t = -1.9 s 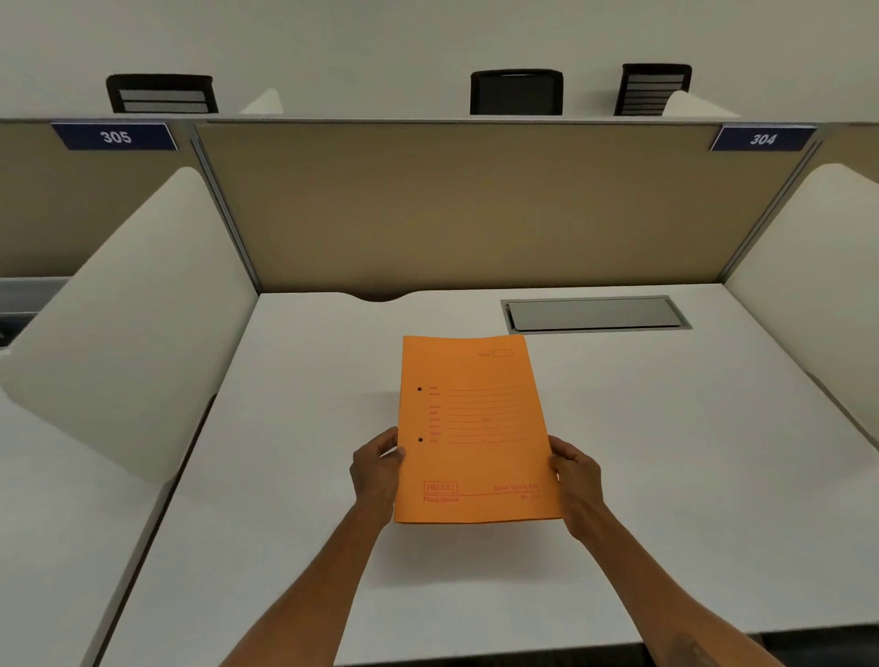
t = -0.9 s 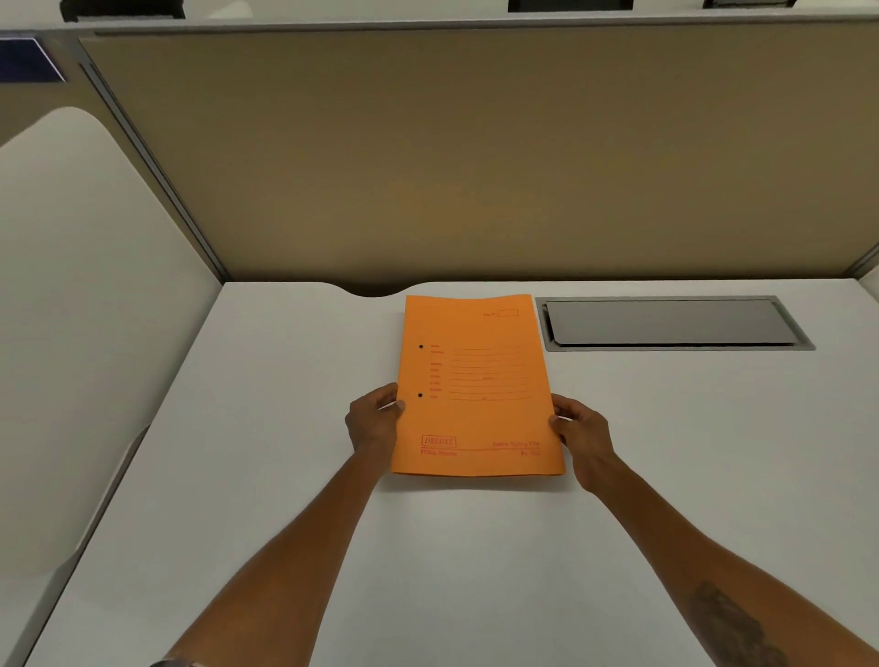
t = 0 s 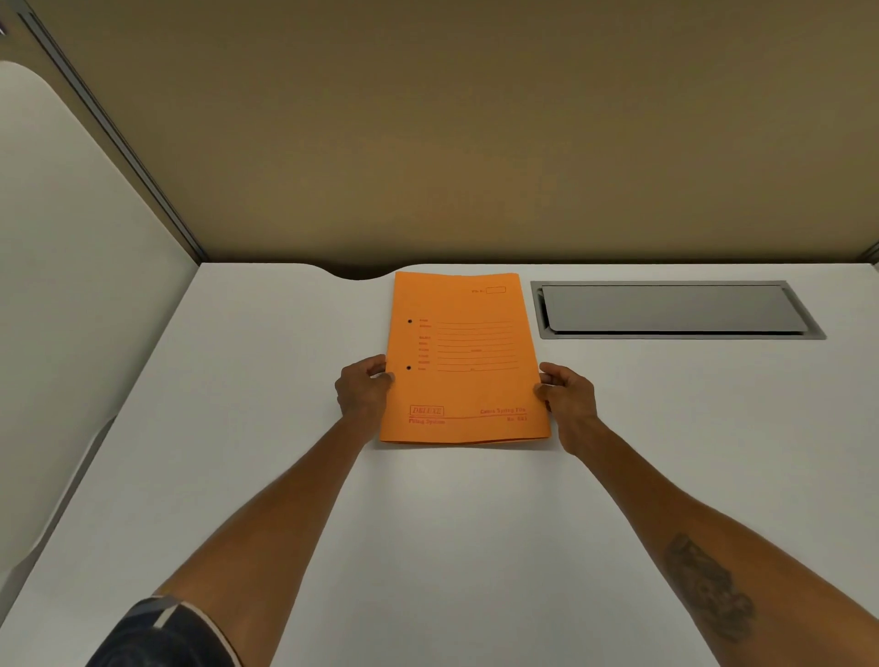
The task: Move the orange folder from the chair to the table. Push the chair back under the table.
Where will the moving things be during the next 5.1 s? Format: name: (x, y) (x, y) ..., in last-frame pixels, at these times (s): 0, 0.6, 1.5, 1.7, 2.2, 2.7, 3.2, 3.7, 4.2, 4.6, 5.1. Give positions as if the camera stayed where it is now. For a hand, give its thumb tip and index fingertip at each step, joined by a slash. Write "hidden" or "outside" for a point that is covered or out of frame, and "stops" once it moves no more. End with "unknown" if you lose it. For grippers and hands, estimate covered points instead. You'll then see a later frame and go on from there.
left hand: (389, 373)/(385, 360) (395, 370)/(388, 361) (425, 496)/(396, 436) (411, 581)/(370, 494) outside unknown
right hand: (542, 389)/(543, 370) (544, 390)/(546, 376) (519, 491)/(540, 436) (511, 559)/(542, 484) outside outside unknown

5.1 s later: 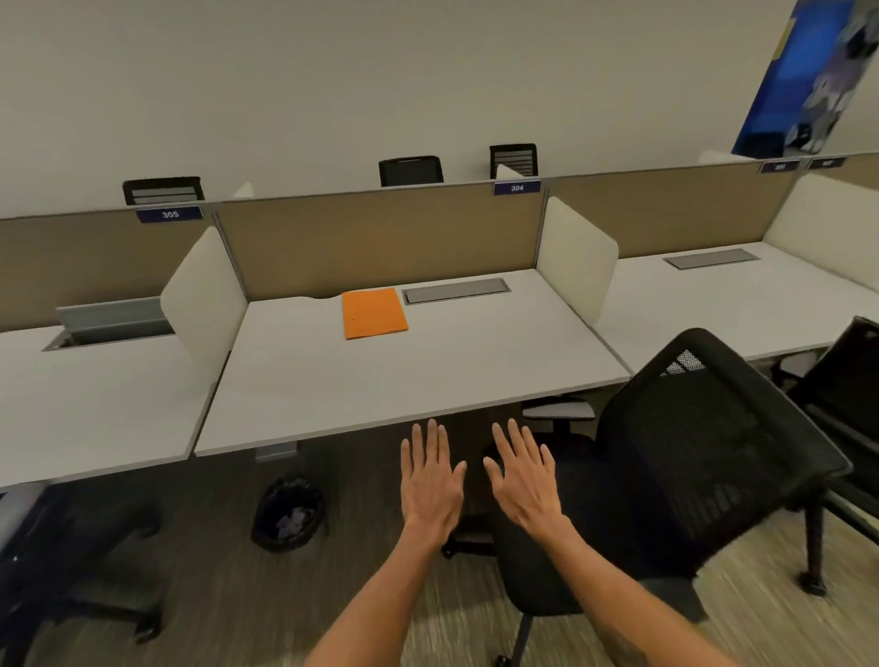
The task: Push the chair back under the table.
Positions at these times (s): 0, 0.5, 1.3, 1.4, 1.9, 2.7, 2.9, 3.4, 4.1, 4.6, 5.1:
black mesh-back office chair: (639, 488) (639, 488) (639, 488) (639, 488) (639, 488) (639, 488) (639, 488) (639, 488) (571, 500) stops
left hand: (460, 458)/(433, 423) (546, 462)/(514, 423) (731, 473)/(684, 437) (744, 473)/(697, 436) (779, 422)/(735, 397) (762, 405)/(717, 394) (765, 399)/(720, 394) (794, 382)/(736, 391) (802, 417)/(733, 413) (821, 431)/(756, 434) (825, 446)/(784, 445)
right hand: (490, 457)/(501, 421) (568, 458)/(577, 421) (754, 464)/(750, 427) (768, 464)/(763, 426) (791, 415)/(783, 385) (765, 371)/(749, 347) (758, 364)/(738, 342) (718, 340)/(698, 326) (693, 344)/(679, 340) (704, 356)/(693, 356) (717, 366)/(707, 368)

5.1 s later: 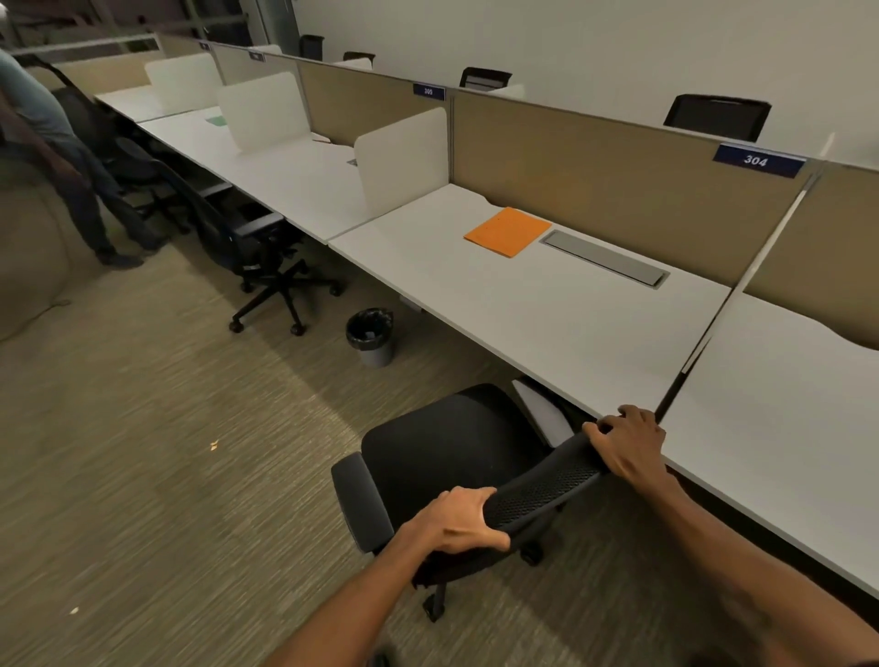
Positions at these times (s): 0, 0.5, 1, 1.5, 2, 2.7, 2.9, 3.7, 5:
black mesh-back office chair: (481, 474) (467, 462) (442, 451) (421, 440) (402, 417) (384, 390) (380, 385) (374, 369) (411, 345)
left hand: (513, 542)/(506, 515) (493, 517)/(492, 491) (437, 496)/(445, 460) (375, 470)/(396, 433) (334, 435)/(361, 416) (304, 385)/(335, 370) (290, 371)/(326, 360) (274, 332)/(313, 329) (340, 277)/(362, 279)
right hand: (588, 426)/(597, 431) (573, 408)/(591, 412) (556, 399)/(560, 413) (511, 396)/(509, 416) (473, 383)/(473, 404) (433, 357)/(427, 378) (419, 356)/(411, 376) (384, 348)/(374, 365) (425, 301)/(415, 321)

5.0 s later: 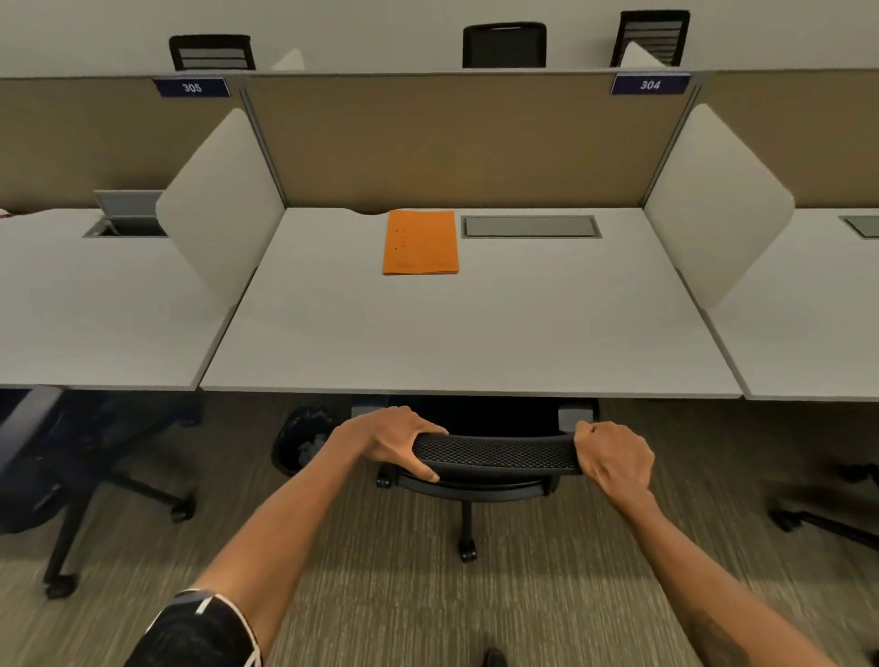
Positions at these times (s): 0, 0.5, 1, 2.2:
black mesh-back office chair: (478, 454) (483, 431) (486, 419) (488, 415)
left hand: (441, 475)/(451, 446) (444, 438)/(455, 412) (444, 425)/(453, 397) (452, 410)/(439, 372)
right hand: (591, 424)/(595, 459) (585, 392)/(593, 426) (583, 378)/(591, 414) (574, 377)/(572, 384)

